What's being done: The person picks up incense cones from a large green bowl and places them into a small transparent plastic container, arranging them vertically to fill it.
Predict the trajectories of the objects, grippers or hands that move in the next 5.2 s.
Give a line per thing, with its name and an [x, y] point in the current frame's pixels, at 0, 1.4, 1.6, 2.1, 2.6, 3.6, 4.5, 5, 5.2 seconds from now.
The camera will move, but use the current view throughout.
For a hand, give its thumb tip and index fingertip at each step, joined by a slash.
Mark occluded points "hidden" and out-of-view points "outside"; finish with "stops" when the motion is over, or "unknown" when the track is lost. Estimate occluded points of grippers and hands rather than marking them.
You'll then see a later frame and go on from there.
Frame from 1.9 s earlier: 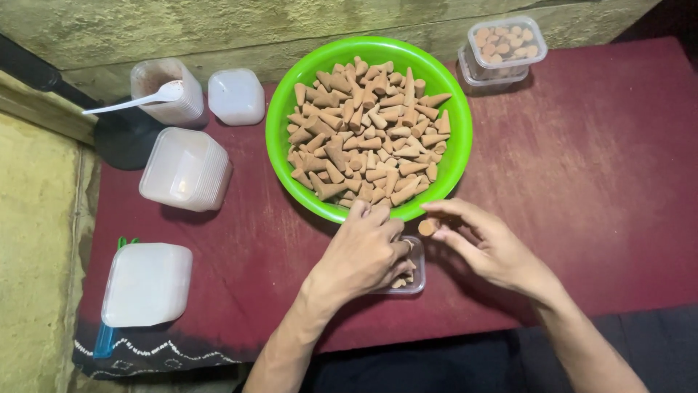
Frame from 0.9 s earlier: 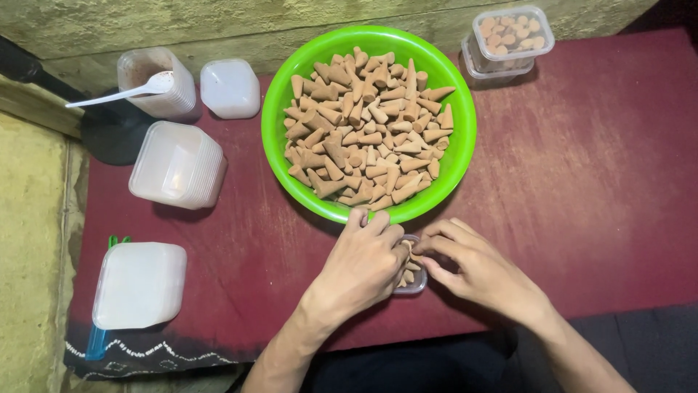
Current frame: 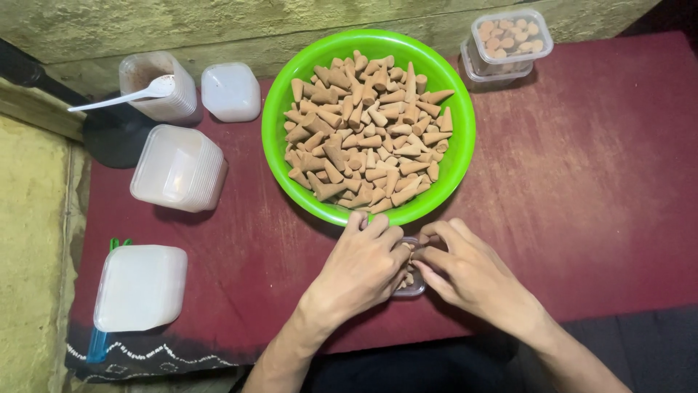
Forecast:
left hand: [408, 261]/[399, 252] [367, 196]/[372, 192] [369, 196]/[372, 192] [372, 197]/[375, 191] [368, 198]/[370, 198] [334, 174]/[333, 166] [336, 180]/[339, 170] [345, 183]/[339, 174] [341, 183]/[342, 173]
right hand: [416, 268]/[414, 254] [402, 261]/[393, 251] [382, 279]/[371, 272] [381, 283]/[371, 280] [376, 283]/[354, 278] [393, 188]/[385, 172] [387, 185]/[383, 167] stops

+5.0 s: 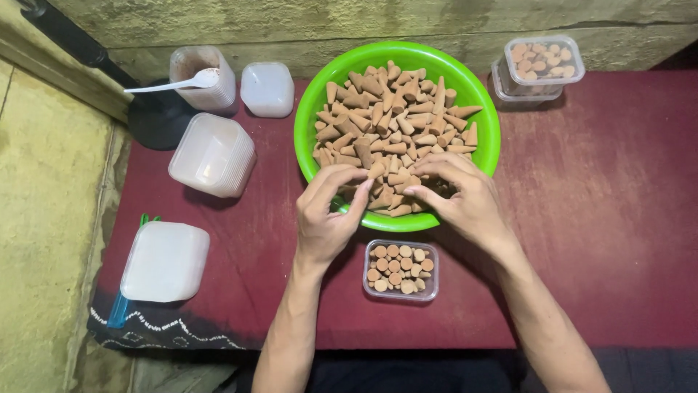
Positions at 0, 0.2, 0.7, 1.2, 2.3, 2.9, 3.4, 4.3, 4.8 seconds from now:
brown incense cone: hidden hidden hidden [410, 174] [424, 275] [420, 280] hidden hidden hidden
left hand: [372, 182]/[367, 173] [368, 182]/[371, 171] [379, 185]/[385, 171] [368, 197]/[393, 179] [385, 190]/[401, 180] [393, 190]/[400, 175] [391, 190]/[397, 176] [394, 192]/[401, 178] [396, 198]/[403, 183]
right hand: [408, 189]/[412, 174] [408, 188]/[412, 174] [414, 182]/[410, 169] [419, 177]/[412, 165] [431, 281]/[419, 273] [429, 283]/[423, 282] [439, 288]/[421, 288] [426, 286]/[416, 279] [424, 289]/[426, 282]

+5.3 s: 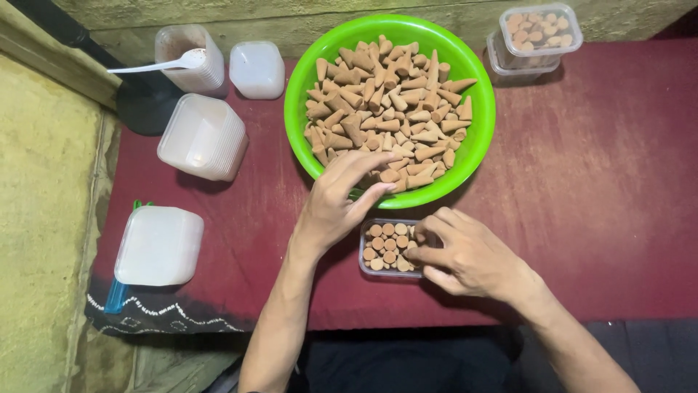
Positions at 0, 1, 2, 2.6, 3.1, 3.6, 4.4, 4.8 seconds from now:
left hand: [391, 185]/[395, 155] [405, 259]/[415, 242] [408, 269]/[411, 252] [421, 301]/[411, 243] [416, 310]/[410, 248] [408, 306]/[410, 253] [387, 274]/[388, 228] [388, 277]/[383, 221]
right hand: [419, 266]/[413, 256] [425, 262]/[417, 256] [431, 261]/[418, 254] [425, 261]/[412, 251] [426, 267]/[411, 256] [428, 264]/[411, 248] [435, 259]/[424, 250] [428, 261]/[417, 238]

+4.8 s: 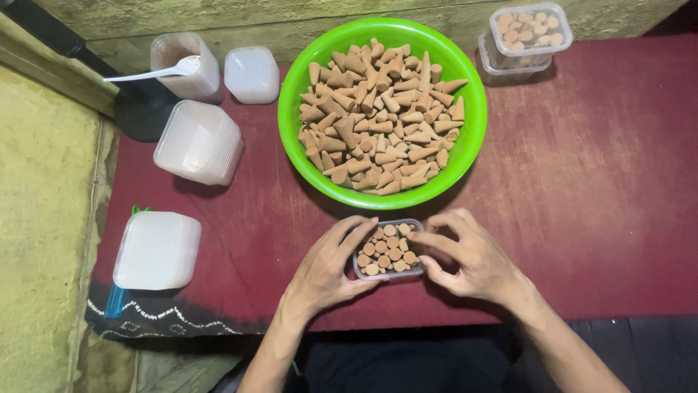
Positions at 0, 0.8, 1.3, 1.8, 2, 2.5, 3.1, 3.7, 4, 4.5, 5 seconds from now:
left hand: [383, 277]/[377, 221] [385, 277]/[370, 211] [388, 288]/[368, 209] [382, 281]/[366, 213] [387, 285]/[368, 210] [384, 284]/[366, 213] [387, 284]/[367, 213] [389, 283]/[366, 208] [386, 284]/[364, 208] stops
right hand: [422, 260]/[411, 238] [396, 278]/[393, 219] [396, 280]/[395, 221] [400, 281]/[399, 210] [395, 288]/[395, 212] [392, 284]/[382, 231] [397, 277]/[402, 211] [392, 286]/[404, 209] [393, 284]/[402, 210] [399, 280]/[404, 207] [393, 283]/[396, 211]

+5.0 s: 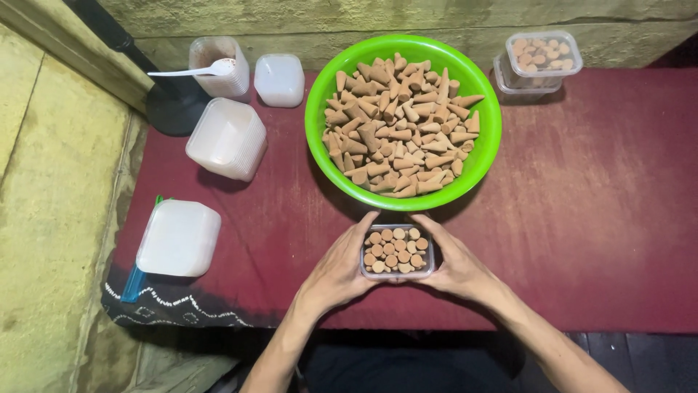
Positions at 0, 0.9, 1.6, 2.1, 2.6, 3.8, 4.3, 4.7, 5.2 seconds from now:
left hand: [396, 285]/[378, 206] [393, 285]/[371, 212] [398, 296]/[382, 213] [390, 285]/[388, 267] [387, 285]/[377, 244] [398, 295]/[368, 243] [389, 283]/[365, 242] [402, 301]/[393, 237] [408, 302]/[410, 244]
right hand: [403, 284]/[411, 214] [399, 280]/[393, 230] [401, 276]/[392, 230] [398, 286]/[391, 252] [405, 290]/[400, 246] [397, 294]/[391, 249] [383, 285]/[373, 249] [407, 293]/[403, 235] [409, 286]/[410, 228]

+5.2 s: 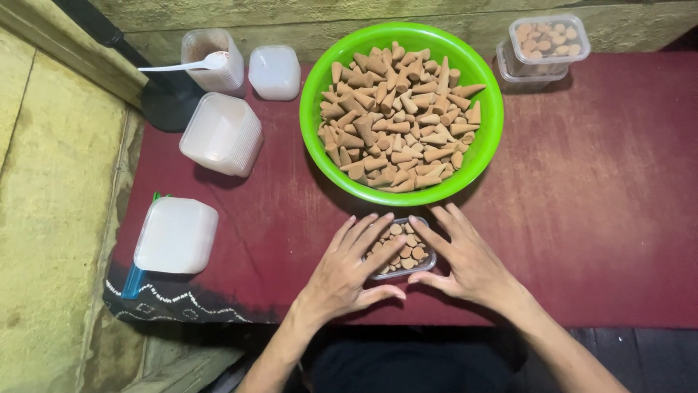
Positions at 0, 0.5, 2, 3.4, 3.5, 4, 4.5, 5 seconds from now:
small clear plastic container of incense cones: [397, 248] [393, 248] [344, 255] stops
left hand: [407, 297]/[408, 238] [396, 281]/[375, 216] [280, 271]/[257, 242] [202, 248]/[116, 252] [202, 248]/[114, 253] [205, 247]/[111, 254] [210, 250]/[117, 253] [202, 245]/[116, 256]
right hand: [408, 280]/[408, 222] [399, 278]/[404, 213] [308, 249]/[302, 229] [174, 219]/[178, 193] [176, 214]/[174, 193] [192, 201]/[180, 193] [197, 194]/[192, 189] [188, 192]/[181, 188]

